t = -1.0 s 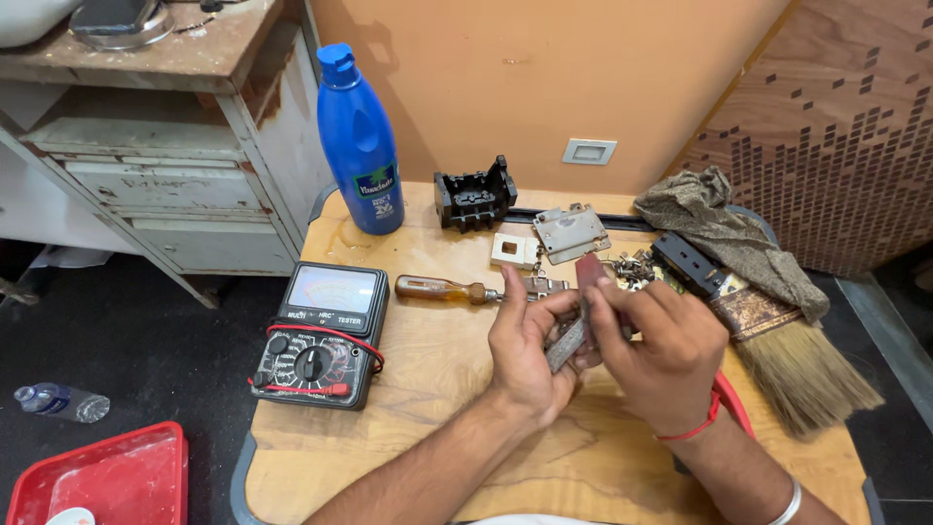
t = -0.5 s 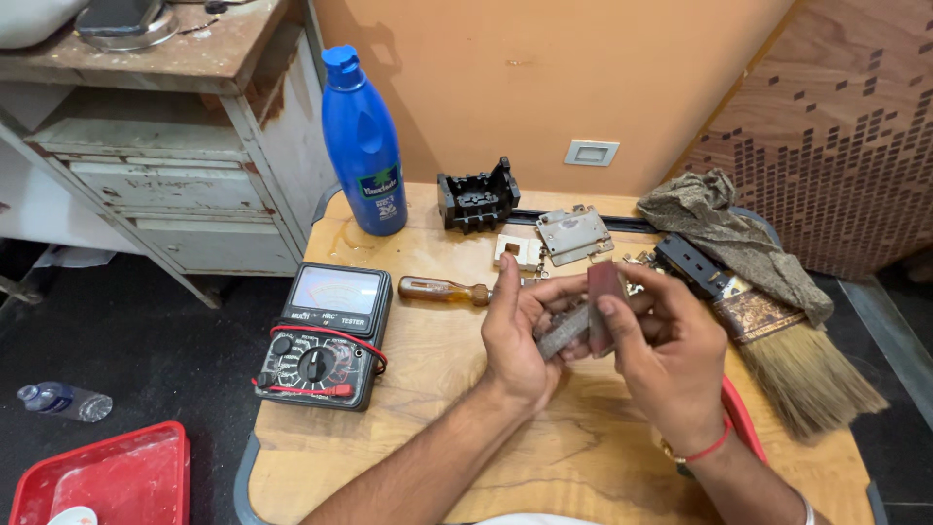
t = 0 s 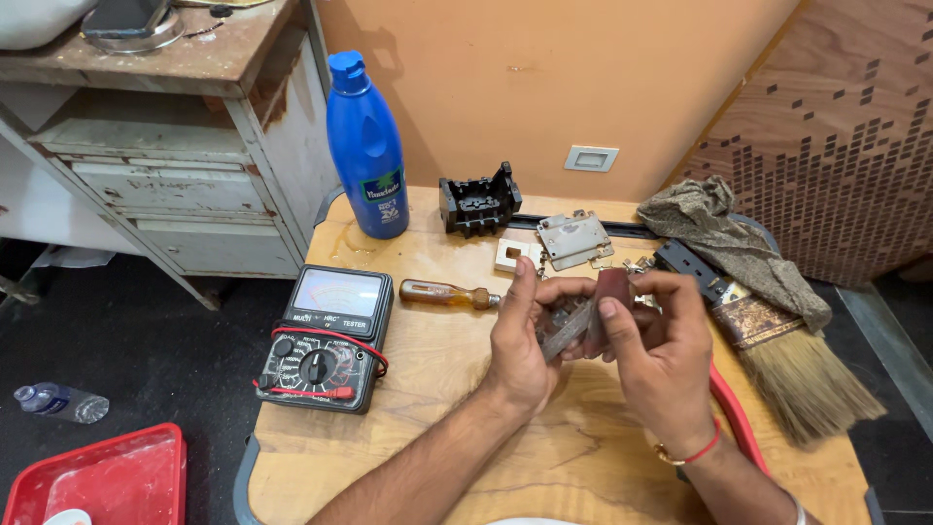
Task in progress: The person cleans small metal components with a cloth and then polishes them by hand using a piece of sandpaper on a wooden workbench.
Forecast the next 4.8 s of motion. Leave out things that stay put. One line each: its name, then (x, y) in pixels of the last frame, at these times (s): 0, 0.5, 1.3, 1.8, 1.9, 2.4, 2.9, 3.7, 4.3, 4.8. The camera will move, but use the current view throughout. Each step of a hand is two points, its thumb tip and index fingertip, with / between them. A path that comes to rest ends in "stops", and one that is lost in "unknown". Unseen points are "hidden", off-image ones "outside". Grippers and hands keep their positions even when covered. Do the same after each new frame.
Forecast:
gray E-shaped metal core: (569, 327) (564, 327) (585, 308) (566, 332) (561, 326) (589, 323) (594, 338) (617, 339) (634, 322) (629, 315)
reddish-brown sandpaper piece: (609, 303) (590, 333) (559, 352) (592, 312) (579, 318) (571, 350) (640, 312) (667, 344) (675, 314) (667, 333)
left hand: (513, 264)/(595, 292) (512, 275)/(588, 294) (504, 271)/(587, 294) (493, 259)/(585, 285) (488, 266)/(575, 289) (509, 268)/(601, 297) (532, 284)/(604, 310) (619, 325)/(612, 267) (647, 356)/(632, 305) (621, 328)/(620, 305)
right hand: (611, 305)/(633, 285) (601, 321)/(634, 293) (569, 347)/(583, 318) (587, 322)/(610, 308) (579, 329)/(602, 313) (584, 330)/(602, 326) (648, 305)/(664, 306) (686, 324)/(656, 322) (680, 312)/(678, 303) (676, 316)/(687, 307)

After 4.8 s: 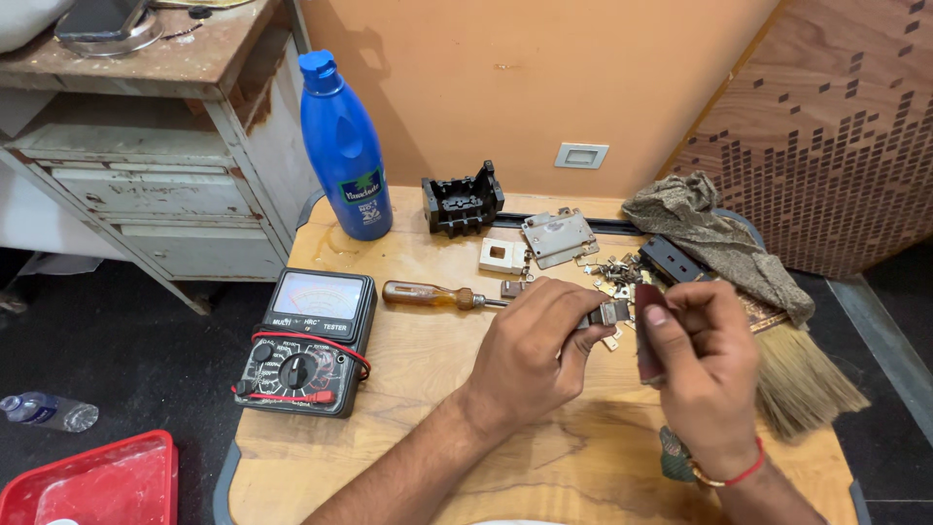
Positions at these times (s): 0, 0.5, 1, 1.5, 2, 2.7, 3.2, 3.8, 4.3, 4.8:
gray E-shaped metal core: (606, 314) (609, 328) (610, 329) (613, 330) (618, 332) (616, 333) (603, 320) (611, 327) stops
reddish-brown sandpaper piece: (647, 330) (624, 320) (619, 323) (634, 314) (629, 306) (633, 310) (621, 331) (622, 321) (623, 316) (623, 311)
left hand: (599, 327)/(597, 303) (601, 344)/(604, 317) (596, 339)/(601, 323) (600, 343)/(608, 319) (600, 341)/(609, 315) (608, 340)/(611, 313) (603, 323)/(601, 304) (614, 339)/(607, 315) stops
right hand: (655, 313)/(667, 303) (635, 302)/(644, 298) (625, 304)/(640, 295) (647, 292)/(661, 282) (631, 307)/(654, 298) (632, 313)/(657, 298) (627, 322)/(651, 307) (631, 315)/(645, 312) stops

